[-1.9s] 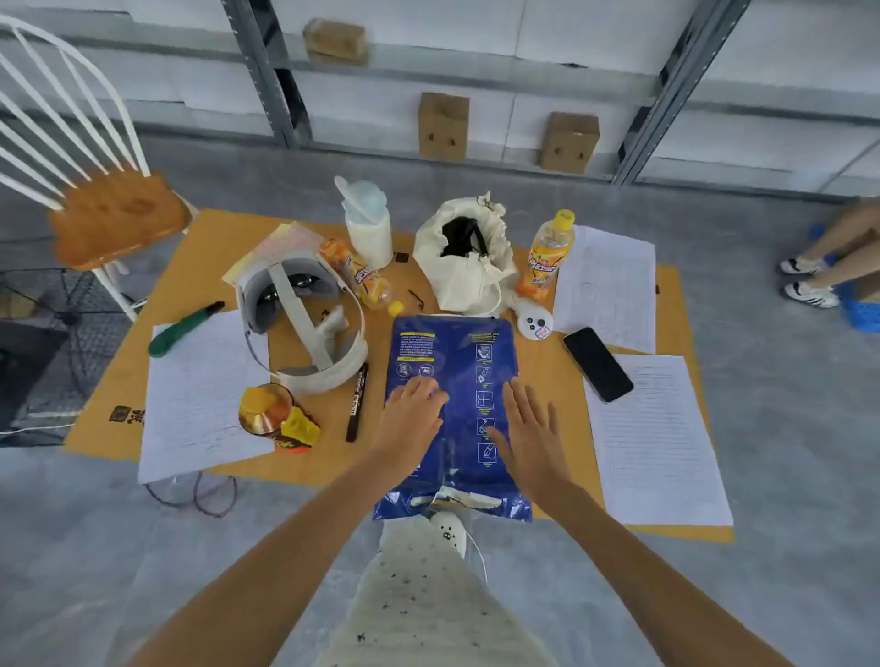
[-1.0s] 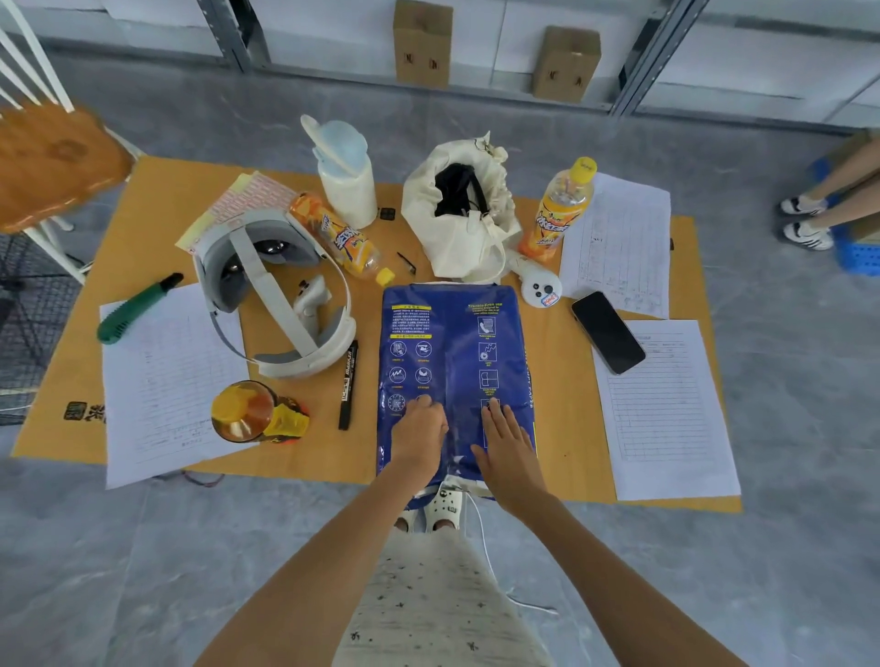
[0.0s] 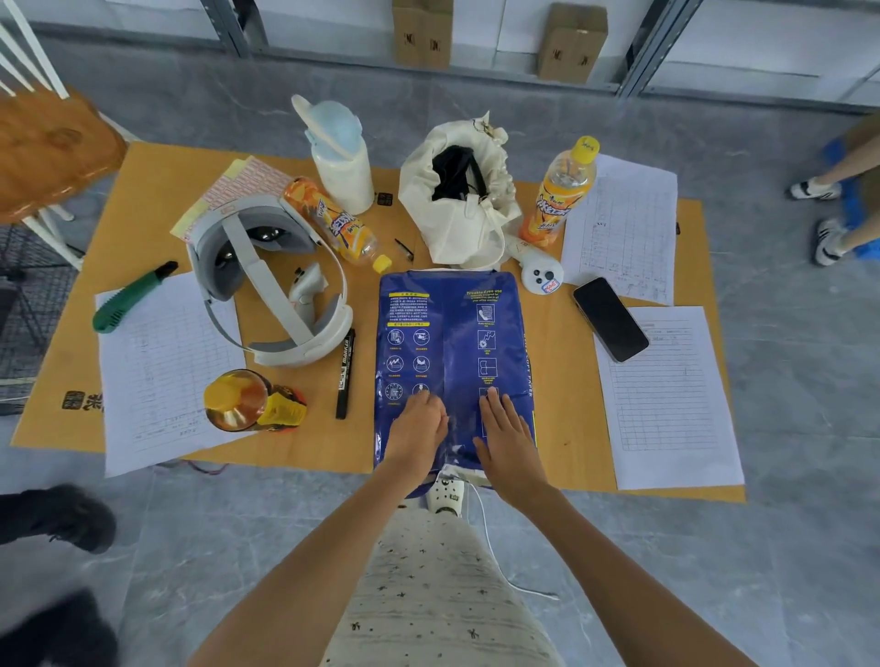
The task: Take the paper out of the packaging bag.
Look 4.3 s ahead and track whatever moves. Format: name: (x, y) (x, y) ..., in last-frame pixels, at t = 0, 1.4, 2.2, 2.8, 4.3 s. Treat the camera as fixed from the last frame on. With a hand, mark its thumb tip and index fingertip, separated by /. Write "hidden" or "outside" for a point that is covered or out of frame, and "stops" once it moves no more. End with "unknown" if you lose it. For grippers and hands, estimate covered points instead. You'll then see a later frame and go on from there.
left hand: (446, 407)/(442, 409) (419, 501)/(412, 451) (357, 449)/(359, 469) (381, 483)/(398, 461) (433, 393)/(433, 386)
right hand: (476, 431)/(485, 391) (478, 502)/(483, 455) (572, 425)/(582, 445) (524, 454)/(522, 438) (503, 398)/(491, 380)

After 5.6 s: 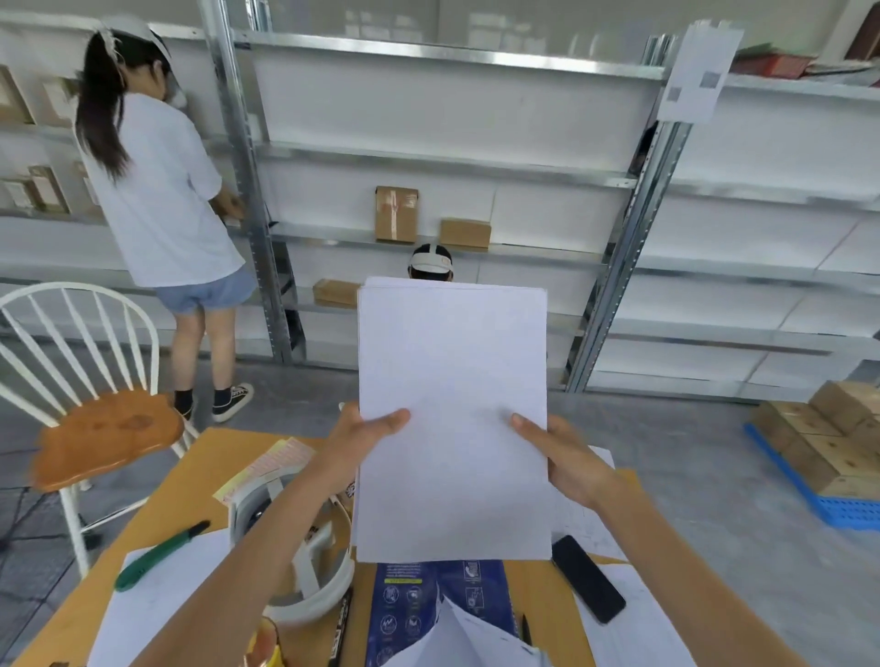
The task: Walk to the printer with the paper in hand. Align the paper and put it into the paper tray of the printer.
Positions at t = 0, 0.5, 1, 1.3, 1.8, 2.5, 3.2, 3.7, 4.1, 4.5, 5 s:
stack of white paper: (452, 419) (427, 410) (194, 498) outside hidden hidden hidden hidden hidden hidden hidden
left hand: (411, 411)/(414, 400) (388, 401)/(391, 394) (115, 538)/(124, 524) outside unknown
right hand: (505, 413)/(490, 412) (475, 397)/(473, 399) (241, 452)/(239, 451) outside unknown

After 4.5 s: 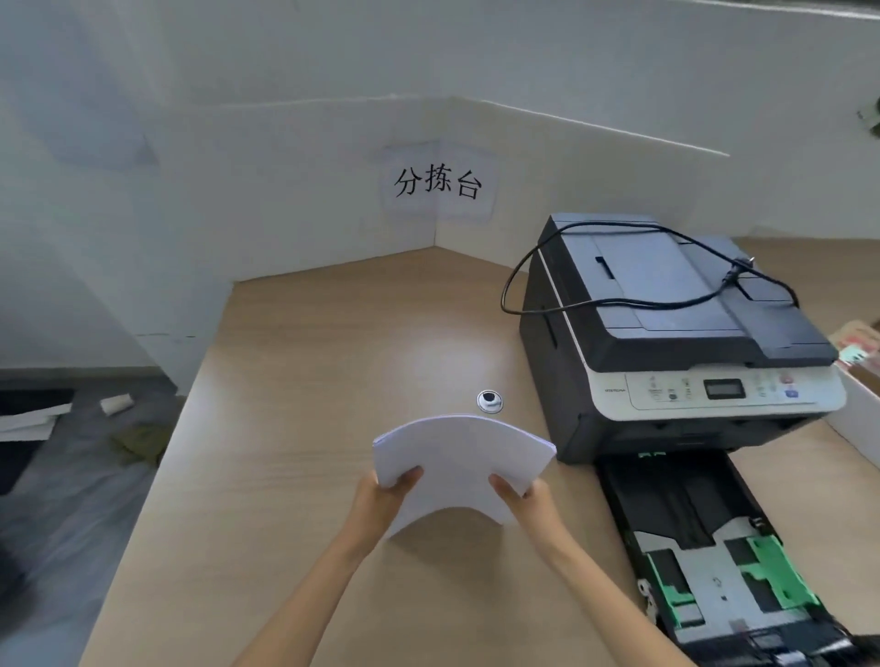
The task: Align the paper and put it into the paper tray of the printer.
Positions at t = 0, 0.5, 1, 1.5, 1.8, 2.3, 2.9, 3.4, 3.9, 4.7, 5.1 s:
stack of white paper: (458, 468) (459, 475) (468, 481) (423, 398) (452, 410) (471, 450) (465, 494) (477, 508) (441, 534) (669, 625) outside
left hand: (419, 471)/(423, 475) (416, 489)/(422, 493) (432, 491)/(428, 502) (396, 421)/(388, 402) (322, 412)/(359, 397) (384, 458)/(391, 464) (400, 517)/(401, 499) (403, 521)/(404, 527) (355, 552)/(367, 507) (627, 645)/(607, 610) outside/(766, 651)
right hand: (492, 475)/(485, 468) (487, 486)/(488, 469) (498, 487)/(495, 482) (528, 434)/(503, 419) (536, 425)/(525, 415) (540, 452)/(529, 447) (519, 502)/(518, 493) (526, 515)/(522, 505) (531, 517)/(521, 496) outside outside

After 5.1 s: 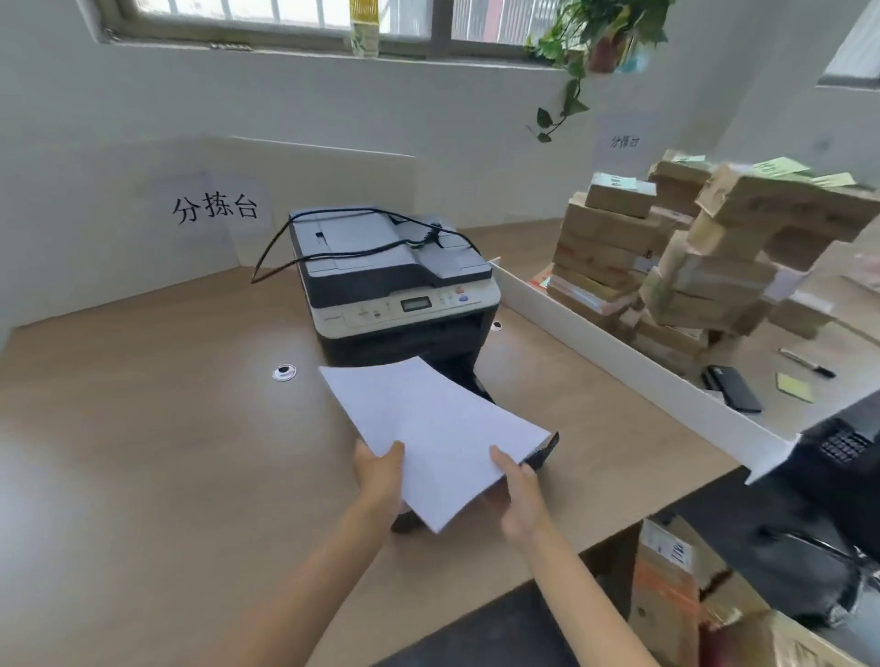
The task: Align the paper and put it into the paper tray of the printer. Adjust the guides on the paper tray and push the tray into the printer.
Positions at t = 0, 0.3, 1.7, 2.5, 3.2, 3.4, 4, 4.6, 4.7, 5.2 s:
stack of white paper: (429, 433) (461, 441) (449, 419) stops
left hand: (398, 444)/(388, 428) (432, 447)/(423, 443) (420, 417)/(408, 409) (416, 423)/(402, 408) (423, 435)/(398, 420) (426, 438)/(403, 418) (396, 467)/(397, 454) (402, 466)/(407, 454) (409, 463)/(410, 452) (409, 474)/(405, 455)
right hand: (491, 445)/(483, 438) (580, 401)/(527, 425) (498, 406)/(490, 400) (484, 407)/(477, 400) (489, 414)/(476, 397) (500, 413)/(489, 399) (517, 427)/(506, 422) (515, 431)/(502, 414) stops

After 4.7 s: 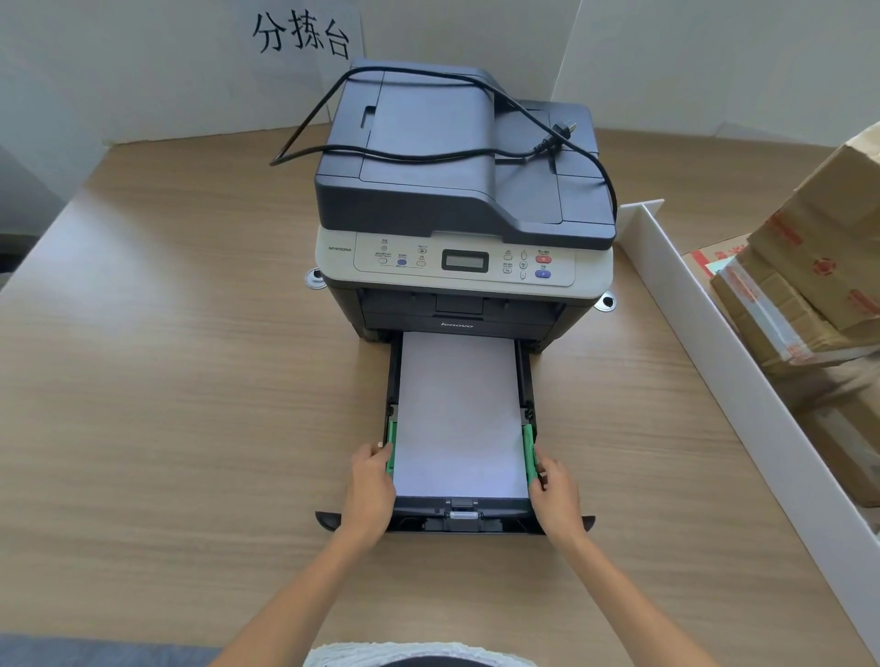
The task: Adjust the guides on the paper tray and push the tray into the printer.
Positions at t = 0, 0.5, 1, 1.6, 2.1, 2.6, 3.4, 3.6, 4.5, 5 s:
stack of white paper: (461, 415) (461, 415) (461, 415) (461, 415) (461, 415) (461, 415) (455, 386) (455, 372) hidden hidden
black printer paper tray: (461, 440) (461, 440) (461, 440) (461, 440) (461, 440) (461, 440) (453, 408) (454, 392) (456, 346) (456, 338)
left hand: (378, 466)/(390, 449) (376, 476)/(388, 446) (375, 481)/(385, 447) (375, 481)/(393, 443) (376, 480)/(384, 442) (330, 501)/(330, 492) (340, 452)/(348, 457) (341, 448)/(345, 428) (380, 360)/(361, 323) (385, 337)/(363, 325)
right hand: (540, 479)/(536, 444) (537, 483)/(532, 450) (535, 488)/(532, 452) (533, 489)/(532, 450) (536, 487)/(533, 449) (582, 494)/(570, 487) (560, 467)/(559, 467) (553, 448)/(565, 433) (545, 363)/(552, 322) (542, 345)/(551, 336)

